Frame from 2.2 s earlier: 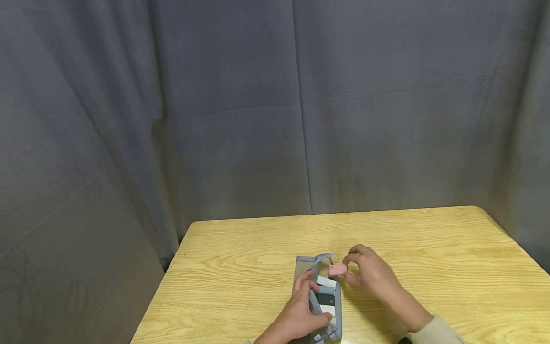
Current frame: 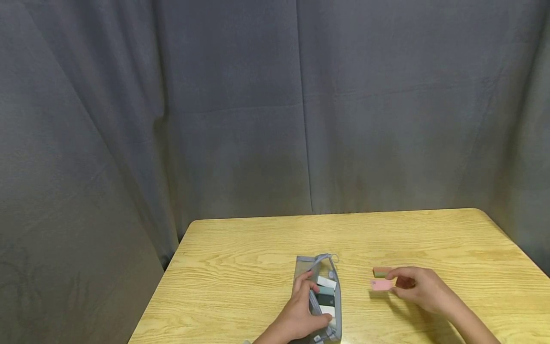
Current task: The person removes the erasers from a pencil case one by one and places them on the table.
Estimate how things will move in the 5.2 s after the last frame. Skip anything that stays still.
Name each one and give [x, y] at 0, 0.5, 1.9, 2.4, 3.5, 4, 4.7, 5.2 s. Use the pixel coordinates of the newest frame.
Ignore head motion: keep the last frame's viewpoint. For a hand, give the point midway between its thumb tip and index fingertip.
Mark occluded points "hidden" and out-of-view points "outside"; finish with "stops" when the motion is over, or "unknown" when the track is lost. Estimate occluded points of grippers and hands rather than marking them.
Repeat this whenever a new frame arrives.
right hand: [383, 280] [389, 280] [389, 281] [389, 283] [371, 271] [360, 269] [348, 271] [342, 274]

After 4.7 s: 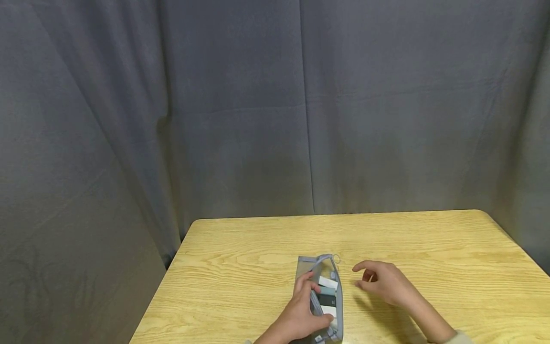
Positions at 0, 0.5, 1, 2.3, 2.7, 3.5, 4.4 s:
right hand: [350, 272] [344, 274] [338, 278] [330, 285] stops

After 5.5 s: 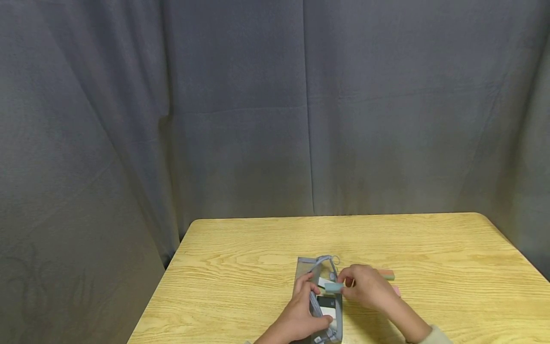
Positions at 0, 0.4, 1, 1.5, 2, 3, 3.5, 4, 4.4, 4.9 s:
blue-green eraser: [334, 287] [340, 286] [348, 285] [356, 287] [372, 289] [390, 297] [395, 301] stops
right hand: [337, 282] [343, 282] [351, 281] [359, 282] [373, 285] [391, 292] [395, 294] stops

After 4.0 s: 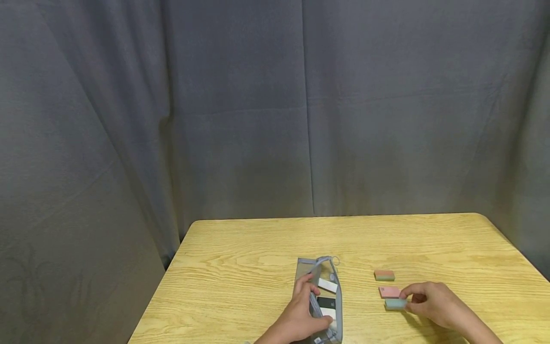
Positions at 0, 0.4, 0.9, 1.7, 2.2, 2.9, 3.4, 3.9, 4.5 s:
right hand: [396, 295] [395, 296] [394, 296] [390, 286] [373, 281] [357, 280] [349, 279] [341, 279] [334, 281]

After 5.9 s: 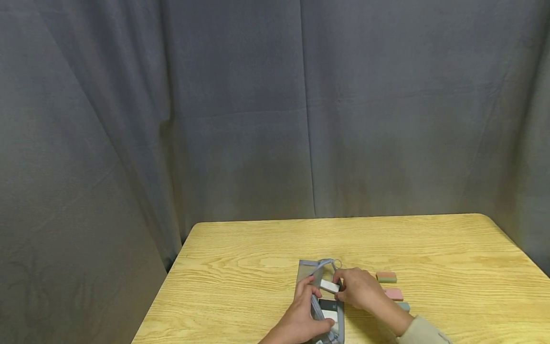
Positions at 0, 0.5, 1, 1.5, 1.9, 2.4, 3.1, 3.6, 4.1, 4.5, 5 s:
white eraser: [330, 286] [330, 286] [333, 288] [336, 290] [339, 288] [345, 292] [364, 293] [379, 293] [391, 296] [396, 300] [400, 310]
right hand: [333, 285] [334, 284] [337, 283] [341, 283] [343, 283] [348, 286] [366, 287] [380, 288] [393, 290] [398, 294] [403, 303]

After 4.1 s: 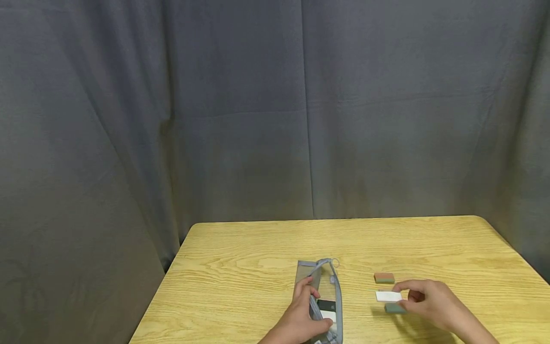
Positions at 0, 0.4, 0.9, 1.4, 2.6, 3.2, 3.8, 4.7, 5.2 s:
white eraser: [388, 296] [394, 300] [398, 310] [400, 320] [401, 324] stops
right hand: [390, 290] [396, 294] [400, 303] [402, 312] [399, 314] [401, 316] [400, 310] [394, 300] [387, 299]

